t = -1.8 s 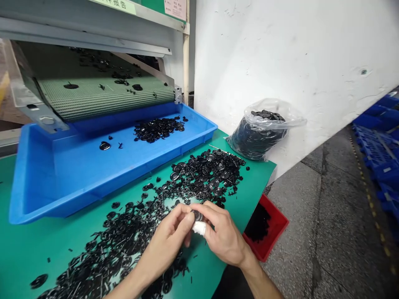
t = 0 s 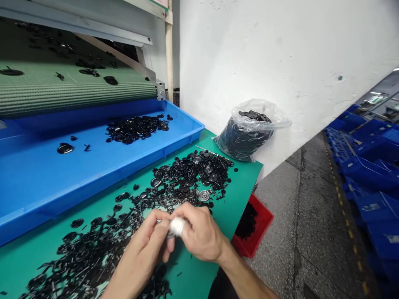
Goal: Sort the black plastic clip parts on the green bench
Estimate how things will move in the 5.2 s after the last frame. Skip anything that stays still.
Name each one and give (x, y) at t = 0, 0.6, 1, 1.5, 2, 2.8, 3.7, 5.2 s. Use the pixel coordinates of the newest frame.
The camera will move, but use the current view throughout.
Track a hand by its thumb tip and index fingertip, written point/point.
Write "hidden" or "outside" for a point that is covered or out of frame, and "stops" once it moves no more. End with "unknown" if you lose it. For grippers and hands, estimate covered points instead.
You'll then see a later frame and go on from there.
handful of black plastic discs: (162, 225) (159, 224) (162, 240) (165, 236) (168, 231) (162, 233) (171, 228) hidden
black plastic disc: hidden hidden (176, 215) (171, 224) (175, 220) hidden hidden hidden
left hand: (173, 217)/(173, 231) (162, 208)/(164, 216) (172, 213)/(176, 219) (169, 214)/(170, 215) (168, 213)/(172, 213) (166, 209)/(175, 217) (172, 211)/(178, 223) (181, 225)/(174, 250)
right hand: (177, 225)/(168, 221) (217, 180)/(209, 178) (191, 211)/(173, 214) (181, 229)/(165, 219) (200, 204)/(186, 200) (197, 206)/(191, 198) (206, 195)/(195, 191) (187, 235)/(181, 237)

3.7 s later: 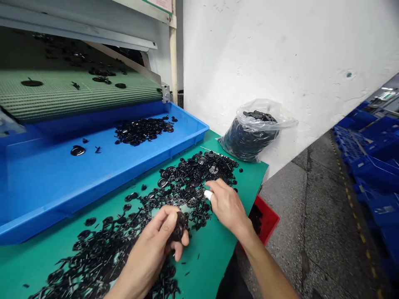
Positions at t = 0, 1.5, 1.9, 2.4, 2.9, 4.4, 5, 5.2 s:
handful of black plastic discs: (178, 228) hidden (165, 233) (161, 236) hidden (172, 241) (179, 247) (180, 250)
black plastic disc: hidden hidden hidden (197, 191) (185, 225) hidden hidden hidden
black plastic disc: hidden hidden hidden hidden hidden (187, 215) (186, 222) (191, 230)
left hand: (179, 211)/(184, 222) (188, 225)/(181, 249) (174, 208)/(177, 216) (175, 208)/(175, 214) (183, 217)/(175, 240) (183, 215)/(181, 230) (188, 223)/(186, 238) (191, 227)/(185, 248)
right hand: (211, 195)/(200, 191) (194, 235)/(188, 236) (206, 191)/(195, 185) (204, 197)/(191, 188) (192, 226)/(184, 231) (191, 218)/(185, 211) (198, 225)/(188, 228) (201, 233)/(186, 230)

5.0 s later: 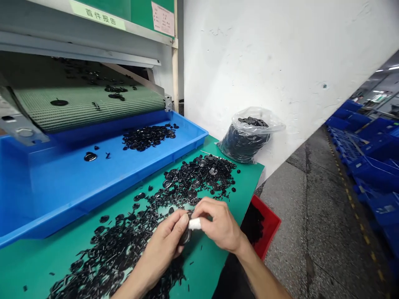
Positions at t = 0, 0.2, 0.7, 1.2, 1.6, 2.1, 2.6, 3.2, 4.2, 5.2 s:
handful of black plastic discs: (185, 236) (185, 239) (167, 220) (167, 231) (170, 230) (173, 229) (175, 228) (173, 231) hidden (168, 233)
black plastic disc: (190, 216) (195, 222) hidden hidden hidden hidden hidden hidden hidden hidden
black plastic disc: hidden hidden hidden hidden hidden (186, 223) (182, 212) hidden hidden hidden
left hand: (192, 215)/(190, 229) (195, 219)/(190, 238) (170, 198)/(177, 212) (178, 202)/(183, 206) (180, 205)/(181, 214) (185, 211)/(182, 232) (182, 204)/(185, 217) (183, 207)/(186, 204) (188, 214)/(189, 228) (175, 205)/(178, 211)
right hand: (200, 218)/(192, 221) (203, 226)/(190, 223) (203, 194)/(191, 195) (206, 193)/(199, 196) (206, 201)/(193, 200) (193, 229)/(182, 222) (199, 197)/(187, 196) (201, 191)/(192, 185) (194, 215)/(185, 218) (181, 183)/(169, 180)

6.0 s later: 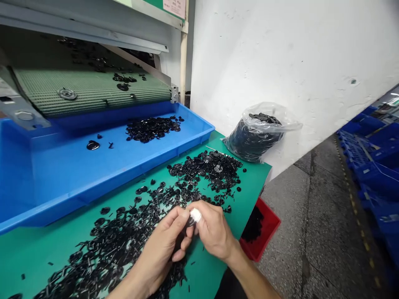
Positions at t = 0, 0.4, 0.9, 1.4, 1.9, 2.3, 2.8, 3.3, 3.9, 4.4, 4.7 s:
handful of black plastic discs: (181, 238) (165, 222) (170, 229) (165, 225) (179, 232) hidden hidden hidden (168, 225) (182, 232) (178, 230)
black plastic disc: hidden hidden hidden hidden (191, 204) (192, 207) (198, 221) hidden hidden hidden hidden
black plastic disc: hidden hidden hidden hidden hidden hidden hidden hidden (203, 173) (192, 212) (195, 219)
left hand: (190, 207)/(189, 223) (170, 198)/(177, 198) (181, 200)/(182, 200) (172, 194)/(174, 209) (187, 205)/(188, 223) (190, 207)/(190, 221) (195, 217)/(188, 237) (192, 209)/(187, 228) (173, 197)/(182, 198) (191, 210)/(187, 227) (193, 216)/(184, 236)
right hand: (199, 211)/(188, 210) (204, 199)/(198, 193) (202, 195)/(196, 197) (195, 194)/(186, 194) (194, 208)/(181, 200) (197, 208)/(194, 204) (208, 220)/(192, 224) (195, 209)/(187, 215) (209, 175)/(203, 169) (201, 219)/(186, 213) (201, 223)/(189, 223)

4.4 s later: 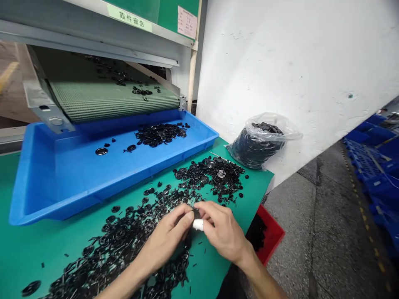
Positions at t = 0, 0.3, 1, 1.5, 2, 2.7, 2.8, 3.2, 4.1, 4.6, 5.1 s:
handful of black plastic discs: (186, 233) (182, 231) (174, 226) hidden hidden (180, 225) (178, 226) (173, 230) (179, 233) (183, 234) (170, 221)
black plastic disc: hidden hidden hidden (195, 204) (194, 220) (190, 208) (188, 213) (183, 211) hidden hidden hidden
left hand: (195, 212)/(191, 229) (197, 218)/(187, 237) (182, 198)/(189, 203) (194, 205)/(191, 219) (196, 212)/(194, 228) (190, 205)/(193, 214) (187, 205)/(192, 206) (183, 200)/(188, 202) (194, 211)/(191, 230) (195, 208)/(193, 227) (179, 202)/(181, 217)
right hand: (204, 222)/(190, 215) (203, 226)/(192, 225) (209, 180)/(200, 179) (200, 202)/(194, 196) (205, 223)/(189, 218) (209, 180)/(197, 175) (206, 173)/(196, 168) (204, 180)/(196, 177) (204, 215)/(197, 215) (201, 205)/(194, 208) (182, 175)/(175, 176)

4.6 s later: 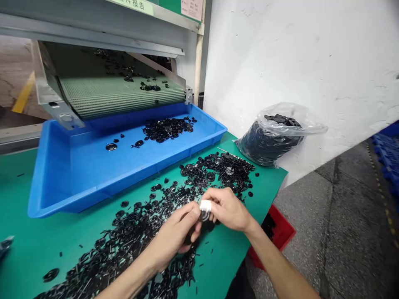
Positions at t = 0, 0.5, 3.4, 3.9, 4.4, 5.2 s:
handful of black plastic discs: (190, 234) (176, 221) (208, 120) (291, 109) hidden hidden
left hand: (202, 207)/(200, 227) (186, 202)/(188, 216) (217, 100)/(217, 102) (308, 102)/(305, 99) (286, 94)/(294, 101) (193, 215)/(207, 209)
right hand: (209, 203)/(201, 207) (189, 171)/(183, 172) (139, 217)/(140, 191) unknown

